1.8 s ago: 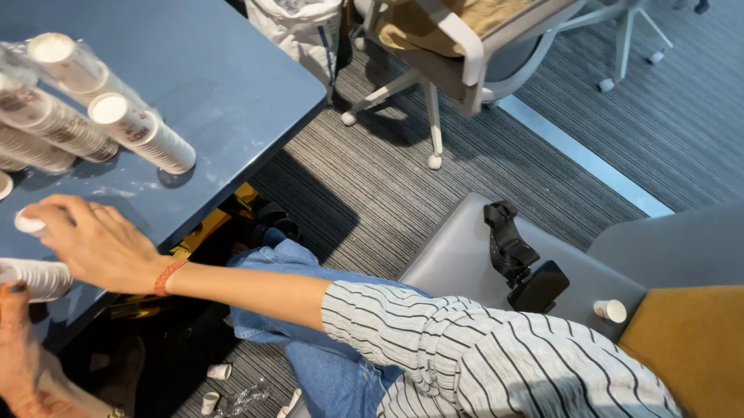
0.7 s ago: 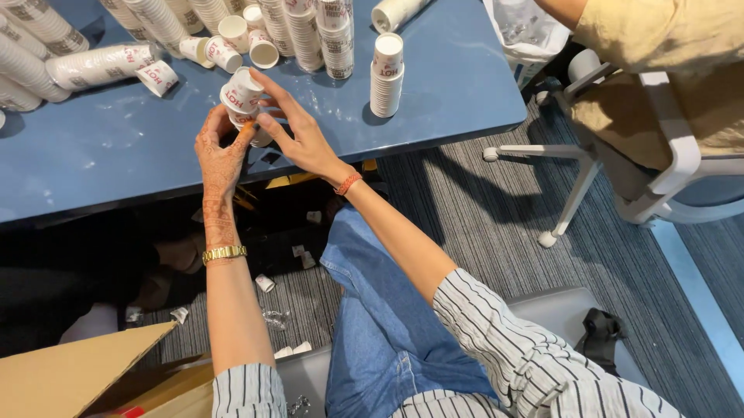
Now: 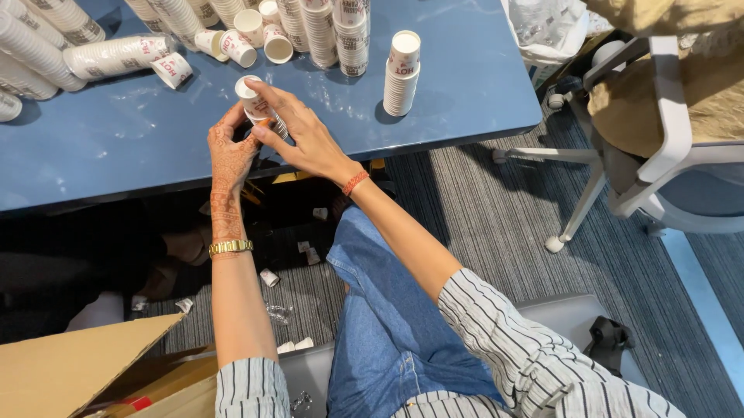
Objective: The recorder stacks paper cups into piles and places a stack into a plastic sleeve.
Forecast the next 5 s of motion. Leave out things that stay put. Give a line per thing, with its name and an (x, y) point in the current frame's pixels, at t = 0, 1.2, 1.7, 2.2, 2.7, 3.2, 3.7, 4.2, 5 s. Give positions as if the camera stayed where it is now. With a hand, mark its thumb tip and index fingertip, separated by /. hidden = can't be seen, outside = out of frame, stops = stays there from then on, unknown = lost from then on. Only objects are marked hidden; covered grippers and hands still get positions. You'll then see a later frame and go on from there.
stack of white paper cups: (263, 113) (229, 112) (229, 112) (229, 112) (229, 112) (230, 102) (228, 102) stops
white paper cup with red print: (251, 94) (235, 103) (235, 103) (235, 103) hidden hidden hidden hidden hidden
white paper cup with red print: (172, 70) (186, 85) (185, 92) (174, 70) (194, 69) (224, 80) (221, 77) stops
white paper cup with red print: (238, 49) (238, 49) (219, 71) (229, 81) stops
white paper cup with red print: (278, 45) (278, 45) (278, 45) (252, 59) (267, 58) (271, 59) (298, 69) (282, 56) (274, 89)
left hand: (271, 122)/(256, 95) (220, 99)/(188, 81) (210, 111)/(173, 76) (196, 72)/(171, 68) (223, 76)/(189, 66) (255, 101)/(216, 82) (250, 99)/(208, 79) (250, 100)/(208, 79) (255, 103)/(210, 78)
right hand: (256, 132)/(251, 81) (223, 74)/(229, 22) (228, 88)/(238, 56) (251, 95)/(247, 68) (254, 97)/(263, 65) (256, 98)/(266, 66) (269, 75)/(276, 62) (273, 73)/(276, 44) (252, 109)/(256, 74)

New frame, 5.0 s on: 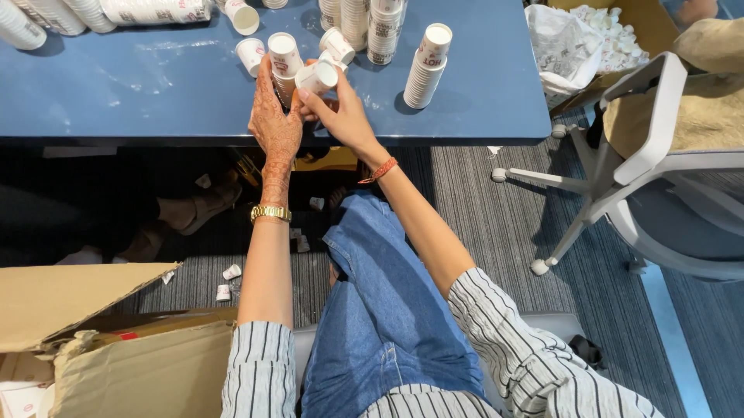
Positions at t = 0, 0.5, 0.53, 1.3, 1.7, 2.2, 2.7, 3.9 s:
white paper cup with red print: (251, 55) (251, 55) (251, 55) (251, 55) (251, 55) (224, 65) (237, 62) (243, 35)
white paper cup with red print: (316, 78) (339, 78) (339, 81) (346, 98) (341, 99) (340, 99) (340, 101) hidden
left hand: (303, 87)/(264, 54) (306, 85)/(267, 54) (306, 85)/(267, 55) (321, 89)/(246, 53) (322, 91)/(250, 53) (319, 86)/(250, 53) (263, 58)/(203, 38) (295, 52)/(263, 31)
right hand: (304, 92)/(313, 58) (320, 91)/(342, 73) (321, 93)/(344, 75) (333, 103)/(354, 80) (329, 107)/(348, 83) (329, 108)/(344, 83) (320, 91)/(345, 64) (279, 75)/(278, 21)

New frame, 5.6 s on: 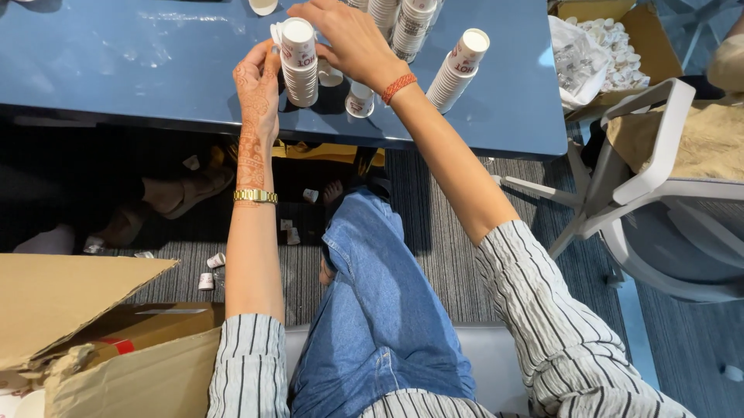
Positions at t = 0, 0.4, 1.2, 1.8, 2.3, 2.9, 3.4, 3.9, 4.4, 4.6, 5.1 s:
white paper cup with red print: (278, 35) (239, 39) (255, 50) (271, 14) hidden hidden hidden hidden hidden hidden hidden
white paper cup with red print: (360, 100) (360, 100) (360, 100) (352, 94) (346, 90) (298, 26) (299, 37) (299, 37) hidden hidden hidden
white paper cup with red print: (330, 73) (330, 73) (330, 73) (330, 73) (330, 73) (327, 57) (326, 50) outside (311, 11) (298, 19) (288, 20)
white paper cup with red print: hidden (311, 7) (287, 43) (294, 40) hidden hidden hidden hidden hidden hidden hidden
white paper cup with red print: (263, 5) (263, 5) (263, 5) (263, 5) (263, 5) (263, 5) (263, 5) outside outside outside outside
left hand: (274, 46)/(284, 37) (225, 51)/(238, 40) (268, 49)/(243, 42) (264, 46)/outside (309, 47)/(303, 15) (325, 73)/outside (230, 36)/outside (248, 19)/(233, 1) outside outside outside
right hand: (308, 45)/(297, 12) (329, 6)/(332, 3) (281, 53)/(269, 16) (305, 89)/(316, 24) (334, 106)/(348, 68) (284, 41)/outside (316, 64)/(320, 33) (325, 20)/outside unknown

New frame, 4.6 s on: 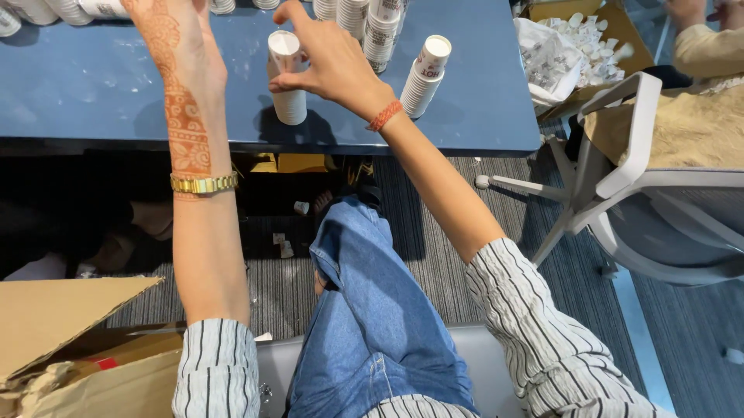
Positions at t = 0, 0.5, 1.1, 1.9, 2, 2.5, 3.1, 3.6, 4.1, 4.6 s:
stack of white paper cups: (287, 81) (280, 82) (281, 73) (469, 76) (466, 73) (459, 79) stops
white paper cup with red print: (225, 14) (238, 11) (286, 53) hidden hidden hidden hidden hidden hidden hidden
clear plastic sleeve: hidden hidden hidden hidden hidden hidden (269, 409) (354, 274) (370, 294) (367, 308)
left hand: outside (249, 1)/outside (296, 78)/(262, 46) (366, 185)/(344, 147) (336, 254)/(319, 227) unknown
right hand: (269, 89)/(277, 23) (275, 102)/(284, 56) (288, 103)/(295, 63) (448, 101)/(477, 79) (444, 103)/(478, 77) (349, 235)/(359, 213) (340, 239)/(341, 220) (338, 237)/(339, 223) (159, 312)/(137, 301) outside

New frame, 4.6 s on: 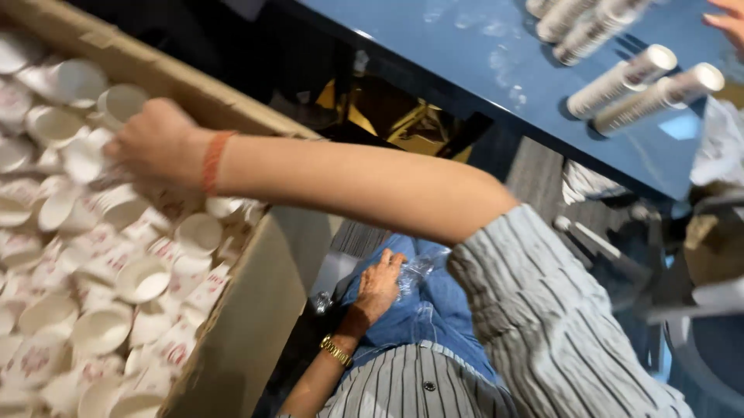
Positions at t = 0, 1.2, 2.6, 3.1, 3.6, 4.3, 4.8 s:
stack of white paper cups: (653, 100) (653, 100) (554, 81) (505, 55) stops
white paper cup with red print: (87, 157) (698, 113) hidden hidden hidden hidden hidden
clear plastic sleeve: (415, 272) (406, 273) (445, 93) (489, 133) (540, 107) (566, 47) (516, 21)
left hand: (389, 277)/(403, 261) (380, 266)/(388, 253) (432, 144)/(426, 135) (460, 102)/(455, 79) (485, 143)/(482, 104) outside (483, 16)/(485, 0)
right hand: (141, 170)/(134, 150) (656, 97)/(712, 88) (521, 98)/(568, 89) (519, 106)/(535, 91) (499, 138)/(476, 124) (574, 57)/(591, 11) (522, 43)/(511, 34)

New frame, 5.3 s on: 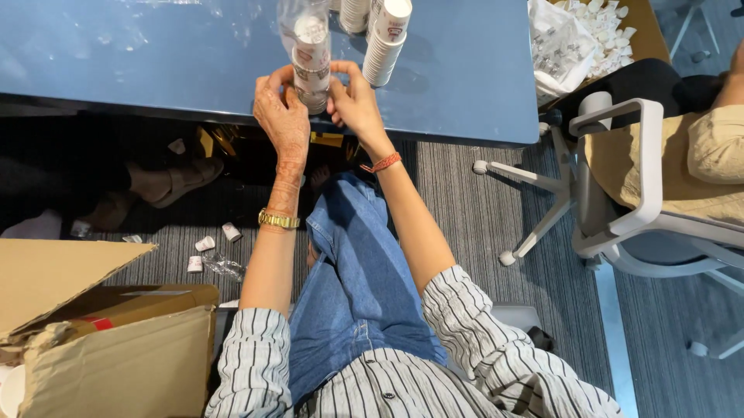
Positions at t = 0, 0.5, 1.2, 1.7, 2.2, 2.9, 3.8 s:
stack of white paper cups: (310, 65) (285, 79) (418, 173) (390, 189) (357, 203) (345, 217) (447, 150)
clear plastic sleeve: (307, 49) (278, 68) (400, 172) (381, 180) (355, 199) (342, 216) (445, 145)
left hand: (290, 87)/(292, 70) (271, 115)/(274, 102) (358, 163)/(365, 157) (371, 162)/(379, 150) (355, 195)/(359, 174) (343, 211)/(353, 204) (382, 233)/(355, 200)
right hand: (332, 73)/(325, 62) (313, 108)/(308, 86) (408, 158)/(403, 143) (392, 168)/(385, 155) (360, 207)/(363, 193) (353, 230)/(359, 215) (433, 169)/(428, 149)

